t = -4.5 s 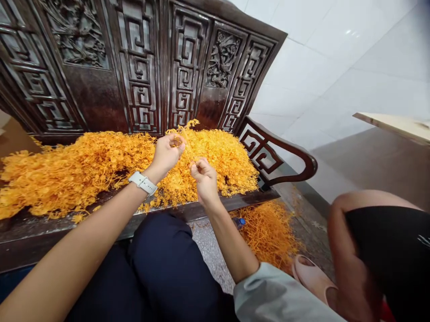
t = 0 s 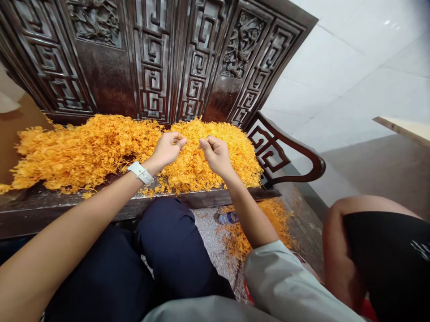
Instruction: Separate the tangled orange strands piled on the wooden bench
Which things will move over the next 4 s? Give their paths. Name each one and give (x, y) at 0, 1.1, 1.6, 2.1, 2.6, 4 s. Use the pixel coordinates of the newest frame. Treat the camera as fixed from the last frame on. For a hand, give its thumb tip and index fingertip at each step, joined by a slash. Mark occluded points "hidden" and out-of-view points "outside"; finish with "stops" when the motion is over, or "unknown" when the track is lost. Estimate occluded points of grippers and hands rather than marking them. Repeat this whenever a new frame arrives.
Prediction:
branched orange plastic strand: (188, 134) (170, 119) (145, 104) (175, 104) hidden hidden
left hand: (186, 140)/(185, 145) (175, 135)/(175, 137) (157, 131)/(156, 129) (187, 133)/(181, 128) (191, 143)/(188, 132) (150, 100)/(150, 115)
right hand: (198, 139)/(201, 151) (187, 140)/(188, 147) (210, 204)/(198, 203) (198, 142)/(196, 141) (224, 135)/(221, 145) (208, 156)/(206, 158)

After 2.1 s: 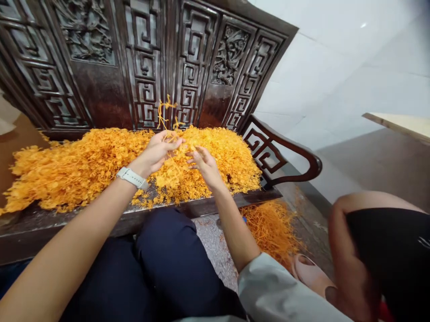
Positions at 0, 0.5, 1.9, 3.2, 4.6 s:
branched orange plastic strand: hidden hidden (145, 140) (203, 198) (180, 183)
left hand: (182, 144)/(176, 140) (187, 153)/(184, 142) (144, 115)/(145, 129) (205, 149)/(203, 150) (197, 147)/(193, 148)
right hand: (194, 153)/(192, 151) (219, 144)/(217, 153) (204, 167)/(202, 169) (213, 185)/(212, 195) (199, 153)/(197, 149)

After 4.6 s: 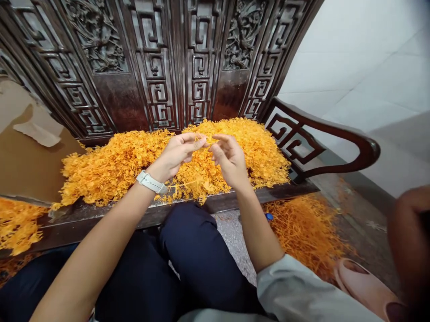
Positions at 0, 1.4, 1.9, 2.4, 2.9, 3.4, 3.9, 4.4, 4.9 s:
branched orange plastic strand: (195, 179) (211, 193) (176, 179) (180, 166) (196, 168) (187, 161) (175, 141) (164, 122) (172, 127)
left hand: (210, 141)/(206, 143) (235, 165)/(229, 170) (188, 122)/(189, 128) (183, 119)/(185, 129) (197, 165)/(183, 164) (192, 144)/(173, 148) unknown
right hand: (212, 148)/(211, 144) (224, 173)/(221, 180) (234, 147)/(222, 149) (191, 183)/(186, 171) (210, 166)/(204, 169) (189, 182)/(197, 192) (185, 230)/(204, 236) (212, 131)/(218, 117) (194, 147)/(186, 152)

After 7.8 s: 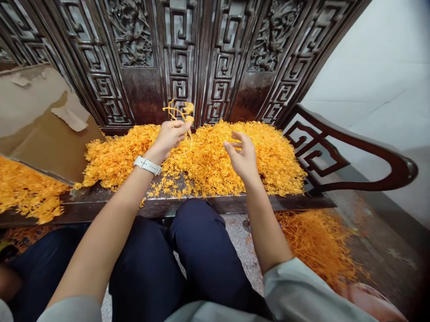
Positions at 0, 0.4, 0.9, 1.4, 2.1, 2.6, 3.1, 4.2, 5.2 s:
branched orange plastic strand: (183, 115) (205, 136) (218, 147) (209, 151) (224, 156) (363, 228) hidden hidden hidden
left hand: (192, 121)/(181, 132) (219, 148)/(203, 156) (227, 148)/(207, 153) (208, 138)/(211, 147) (207, 145)/(210, 146) (202, 160)/(202, 162) (168, 153)/(169, 151) (135, 149)/(126, 144) (161, 144)/(162, 141)
right hand: (224, 139)/(230, 130) (211, 140)/(211, 141) (224, 128)/(230, 133) (222, 125)/(224, 123) (239, 160)/(236, 165) (351, 208)/(336, 213) (280, 188)/(278, 187) (185, 140)/(180, 138) (173, 145)/(177, 153)

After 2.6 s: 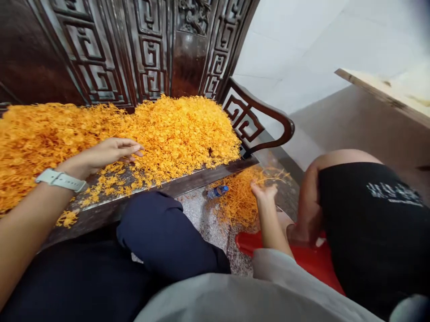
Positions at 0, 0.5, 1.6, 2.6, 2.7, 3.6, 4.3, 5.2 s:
small orange plastic sprig: hidden hidden hidden hidden (125, 152) (177, 160) (177, 171) (210, 170)
left hand: (143, 149)/(146, 152) (97, 148)/(100, 144) (29, 151)/(8, 144) (84, 136)/(88, 132) (88, 137)/(89, 133) (117, 128)/(116, 126) (116, 129)/(122, 134) (197, 138)/(195, 144)
right hand: (268, 165)/(260, 171) (224, 162)/(222, 161) (117, 126)/(108, 125) (98, 136)/(110, 145) (110, 149)/(124, 157) (181, 148)/(172, 159) (172, 172)/(174, 177) (214, 159)/(206, 164)

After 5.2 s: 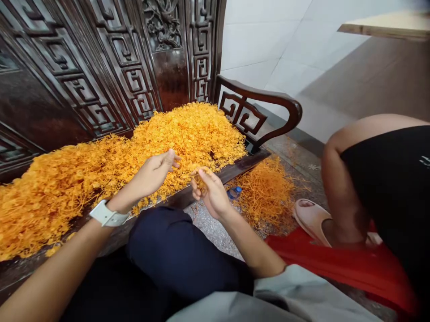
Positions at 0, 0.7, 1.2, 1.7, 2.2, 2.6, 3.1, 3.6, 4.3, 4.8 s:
small orange plastic sprig: (199, 181) (147, 266) (163, 219) (176, 167) (111, 136) (145, 152) (163, 166) (171, 165) (150, 171) hidden
left hand: (177, 152)/(183, 157) (158, 188)/(159, 194) (164, 154)/(170, 147) (166, 166)/(172, 174) (109, 142)/(113, 146) (141, 144)/(144, 153) (161, 166)/(161, 172) (169, 175)/(156, 183) (149, 161)/(149, 167) (139, 164)/(136, 164)
right hand: (199, 170)/(194, 176) (137, 300)/(142, 294) (165, 207)/(161, 210) (176, 160)/(184, 169) (179, 281)/(173, 277) (155, 155)/(156, 155) (162, 167)/(164, 163) (176, 134)/(181, 142) (167, 142)/(158, 147) (142, 309)/(167, 291)

